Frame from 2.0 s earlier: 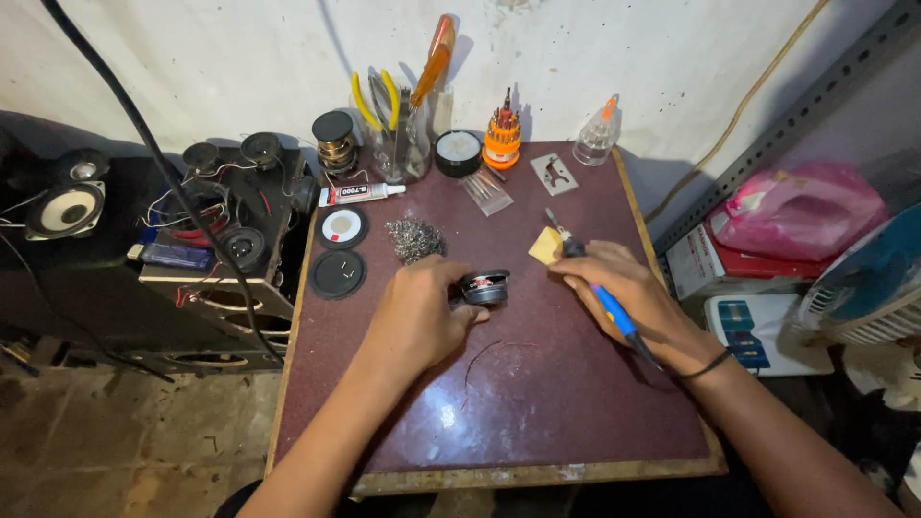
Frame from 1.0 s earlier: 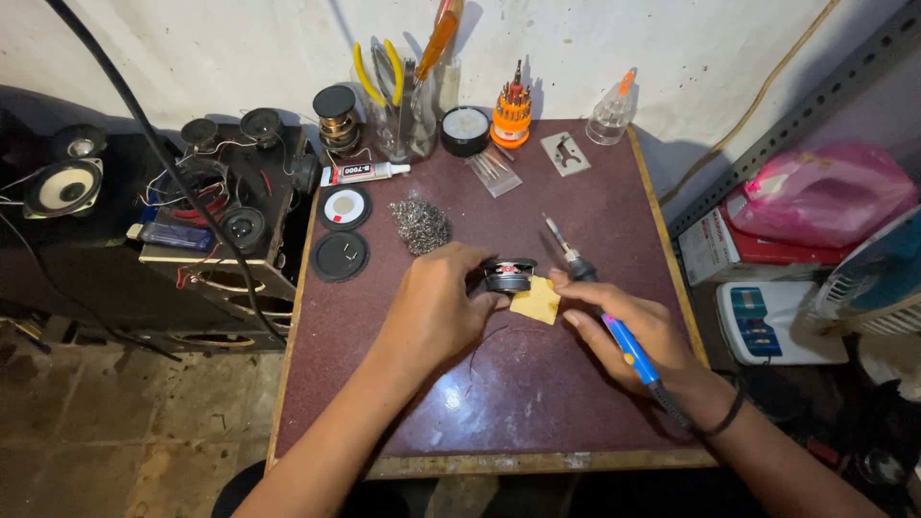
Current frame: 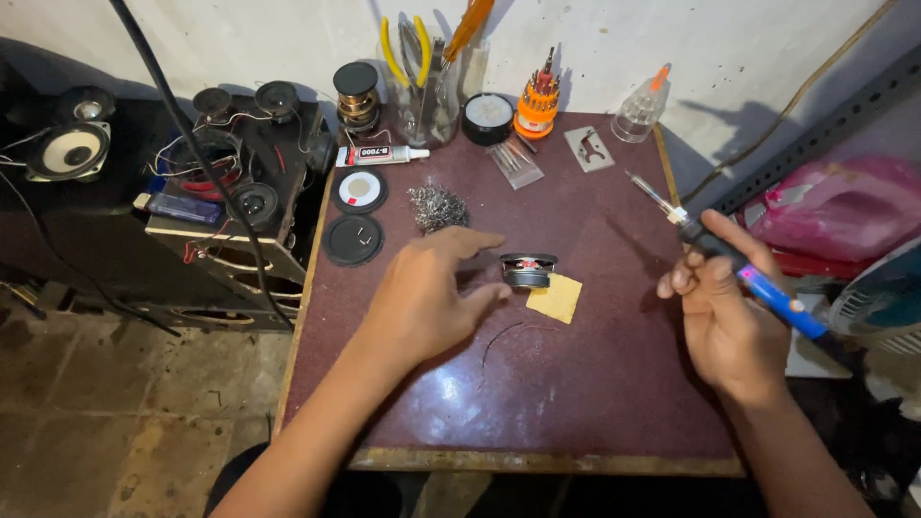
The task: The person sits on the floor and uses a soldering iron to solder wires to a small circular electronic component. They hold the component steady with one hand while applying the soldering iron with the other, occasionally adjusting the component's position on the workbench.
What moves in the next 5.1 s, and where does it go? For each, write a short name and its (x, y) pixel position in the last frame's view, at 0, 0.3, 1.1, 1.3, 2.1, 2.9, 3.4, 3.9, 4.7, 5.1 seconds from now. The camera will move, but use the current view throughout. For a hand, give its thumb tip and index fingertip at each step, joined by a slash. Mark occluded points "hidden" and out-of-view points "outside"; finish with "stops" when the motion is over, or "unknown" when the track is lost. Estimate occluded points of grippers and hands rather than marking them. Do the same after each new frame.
blue-handled soldering iron: (740, 268) (740, 266) (746, 270) (753, 273) (752, 271) (698, 179) (689, 198) (673, 203) (659, 209) (658, 208)
blue solder wire spool: hidden hidden (436, 312) (436, 312) (449, 286) (457, 263) (464, 270) stops
left hand: (503, 294)/(501, 242) (522, 297)/(519, 256) (442, 265)/(449, 240) (440, 289)/(436, 270) (487, 270)/(483, 268) (499, 250)/(502, 247) stops
right hand: (715, 263)/(712, 216) (711, 258)/(703, 224) (736, 261)/(715, 245) (741, 261)/(721, 246) (736, 260)/(715, 247) (687, 168)/(658, 194) (664, 180)/(660, 207) (650, 190)/(655, 205) (628, 193)/(634, 216) (627, 193)/(632, 213)

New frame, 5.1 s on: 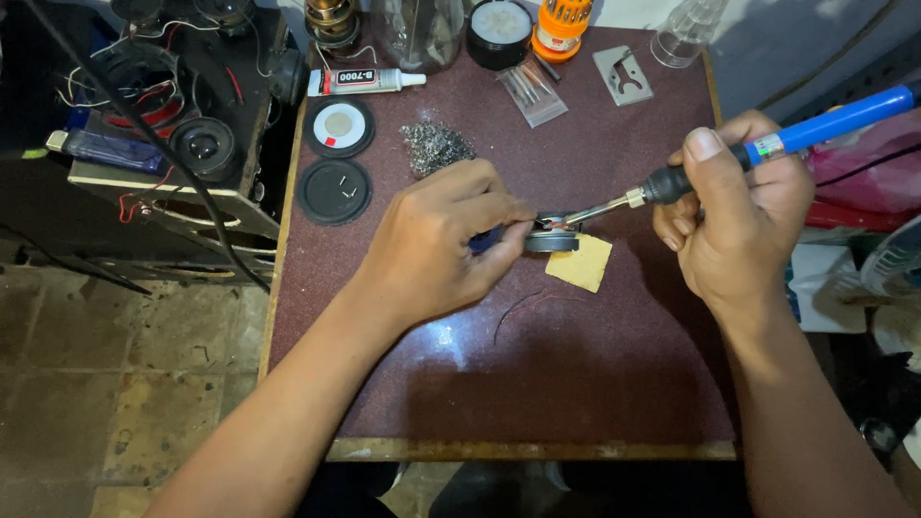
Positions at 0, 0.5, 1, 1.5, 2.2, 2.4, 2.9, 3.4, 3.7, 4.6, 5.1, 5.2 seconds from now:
blue-handled soldering iron: (737, 157) (733, 154) (729, 155) (734, 153) (772, 140) (772, 142) (782, 168) (678, 247) (661, 244) stops
right hand: (696, 136)/(698, 163) (697, 135)/(702, 162) (691, 133)/(688, 165) (696, 133)/(693, 164) (745, 112)/(721, 124) (742, 111)/(722, 122) (727, 143)/(735, 93) (599, 289)/(640, 199) (585, 287)/(622, 202) (574, 291)/(622, 205) stops

